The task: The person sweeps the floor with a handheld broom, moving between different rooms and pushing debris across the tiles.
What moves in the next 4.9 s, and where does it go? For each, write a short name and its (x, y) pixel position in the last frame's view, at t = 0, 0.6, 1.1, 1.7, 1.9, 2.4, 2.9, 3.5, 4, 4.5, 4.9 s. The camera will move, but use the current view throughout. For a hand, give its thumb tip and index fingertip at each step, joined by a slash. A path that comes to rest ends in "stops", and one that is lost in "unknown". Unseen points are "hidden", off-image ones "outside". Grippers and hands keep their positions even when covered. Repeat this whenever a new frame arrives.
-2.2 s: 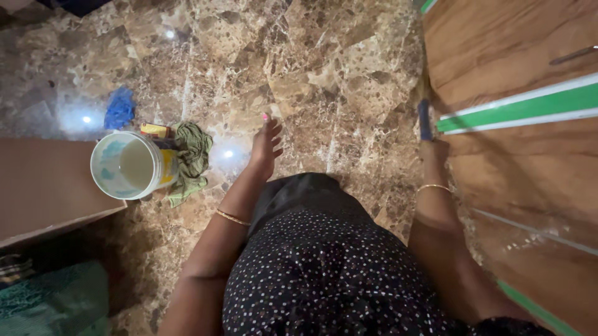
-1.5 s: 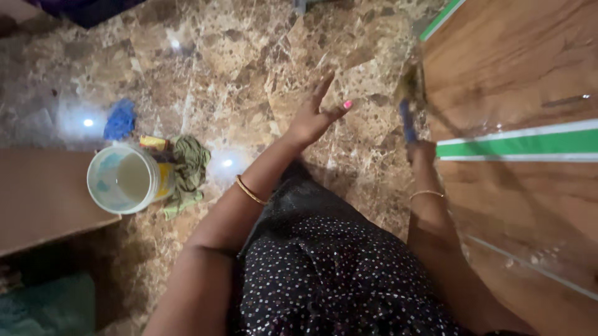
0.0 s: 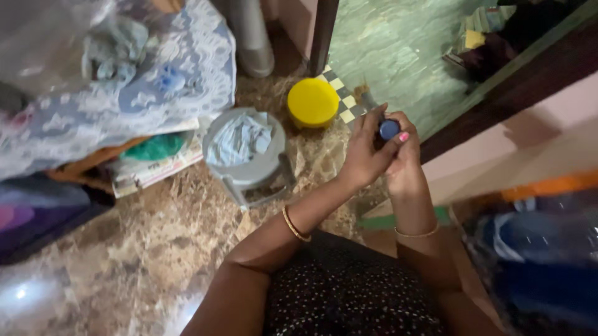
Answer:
grass broom with blue handle: (376, 112) (400, 1) outside outside outside outside outside outside outside outside outside
left hand: (405, 135)/(384, 101) (421, 14)/(416, 3) outside outside outside outside outside outside outside outside outside
right hand: (398, 120)/(387, 121) (413, 23)/(410, 27) outside outside outside outside outside outside outside outside outside

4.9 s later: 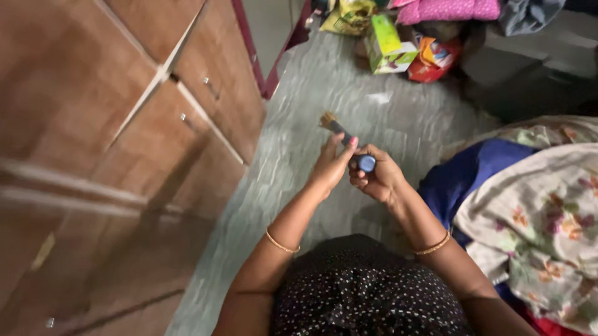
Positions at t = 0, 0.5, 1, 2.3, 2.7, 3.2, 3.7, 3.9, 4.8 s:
grass broom with blue handle: (343, 136) (359, 57) (321, 24) (305, 15) (316, 44) (314, 51) (351, 50) (360, 74) (423, 43)
left hand: (356, 138)/(349, 133) (358, 55)/(361, 56) (314, 50)/(314, 50) (285, 36)/(282, 39) (298, 54)/(297, 57) (297, 67)/(297, 68) (317, 53)/(317, 53) (324, 65)/(325, 66) (390, 42)/(391, 40)
right hand: (361, 148)/(358, 158) (368, 48)/(369, 67) (372, 2)/(372, 10) outside outside/(417, 4) (415, 11)/(421, 16) (434, 24)/(441, 28) (455, 33)/(462, 36) (525, 41)/(529, 48)

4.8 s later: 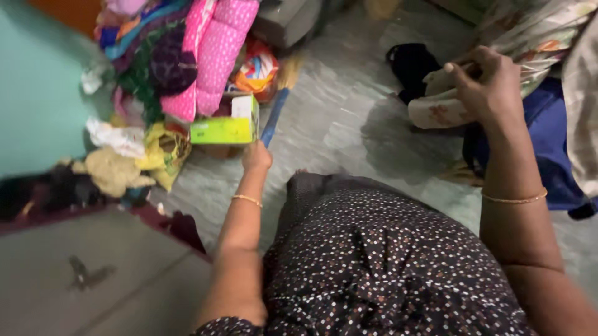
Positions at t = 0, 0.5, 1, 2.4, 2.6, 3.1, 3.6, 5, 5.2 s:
grass broom with blue handle: (278, 109) (300, 81) (323, 72) outside outside outside (349, 76) (361, 176) (367, 177)
left hand: (267, 151)/(262, 147) (275, 117)/(272, 116) (289, 94)/(286, 88) outside outside (338, 9)/(337, 9) (324, 91)/(323, 92) (349, 108)/(344, 112) (356, 118)/(352, 121)
right hand: (456, 66)/(468, 65) (474, 78)/(481, 78) (465, 91)/(475, 98) (583, 8)/(593, 17) (564, 51)/(570, 67) (507, 56)/(516, 63) (446, 156)/(454, 160) (348, 200)/(346, 202) (345, 203)/(345, 204)

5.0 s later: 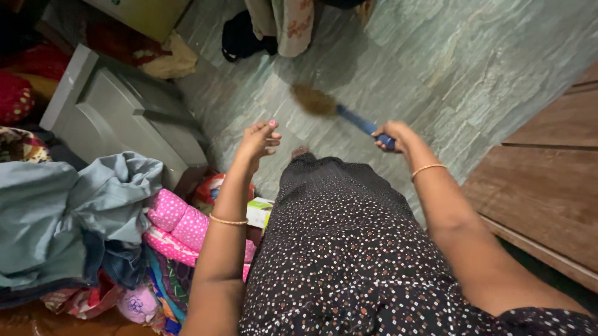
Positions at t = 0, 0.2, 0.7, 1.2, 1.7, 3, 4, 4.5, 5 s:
grass broom with blue handle: (348, 115) (350, 111) (382, 111) (373, 84) (344, 54) (428, 82) (392, 140) (466, 125) (412, 144)
left hand: (274, 124)/(277, 128) (285, 118)/(287, 121) (290, 114)/(291, 117) (295, 95)/(295, 98) (289, 78)/(291, 82) (354, 35)/(353, 48) (374, 83)/(374, 91) (384, 95)/(382, 102) (387, 100)/(384, 107)
right hand: (370, 134)/(372, 136) (373, 140)/(374, 140) (403, 144)/(404, 146) (381, 122)/(381, 125) (354, 87)/(356, 87) (413, 126)/(416, 130) (425, 174)/(427, 176) (454, 163)/(464, 164) (434, 173)/(439, 179)

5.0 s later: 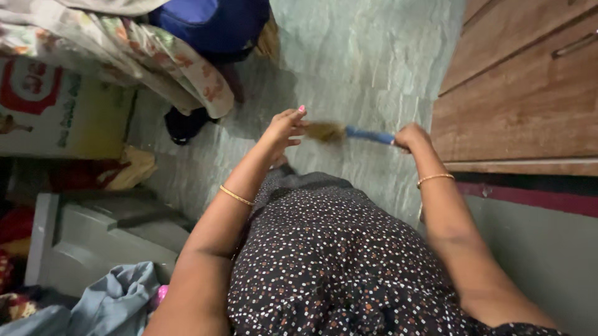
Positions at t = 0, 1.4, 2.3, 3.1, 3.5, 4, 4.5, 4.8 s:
grass broom with blue handle: (358, 133) (347, 81) (395, 5) outside (369, 14) outside outside outside
left hand: (302, 109)/(307, 115) (286, 15)/(305, 39) outside outside outside outside outside outside
right hand: (389, 147)/(397, 150) (356, 110)/(358, 114) (407, 47)/(408, 49) (419, 29)/(421, 32) (378, 37)/(377, 40) (427, 13)/(432, 18) outside/(454, 4) outside/(454, 1)

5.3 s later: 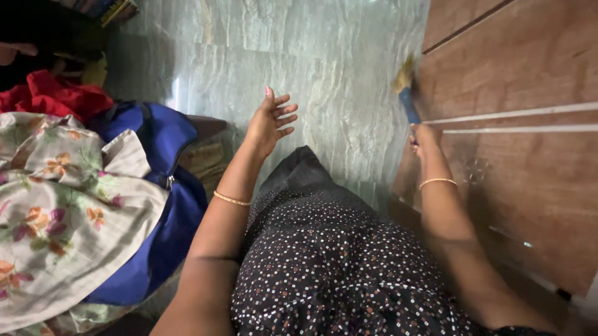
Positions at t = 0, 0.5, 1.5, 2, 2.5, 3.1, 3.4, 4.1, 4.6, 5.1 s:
grass broom with blue handle: (407, 101) (394, 43) outside outside (316, 130) (303, 90) (344, 66) (370, 15) (288, 38) (304, 190)
left hand: (267, 89)/(290, 97) (255, 53)/(280, 63) (262, 26)/(280, 32) (264, 71)/(281, 64) (267, 149)/(277, 132) (286, 150)/(292, 134) (281, 128)/(288, 114) (286, 106)/(294, 95) (317, 73)/(324, 77) (318, 159)/(319, 163)
right hand: (410, 125)/(412, 127) (412, 91)/(415, 92) (385, 3)/(389, 4) (362, 9)/(360, 10) (340, 101)/(341, 100) (344, 66)/(337, 68) (370, 27)/(372, 24) outside (347, 53)/(340, 56) (331, 7)/(324, 14)

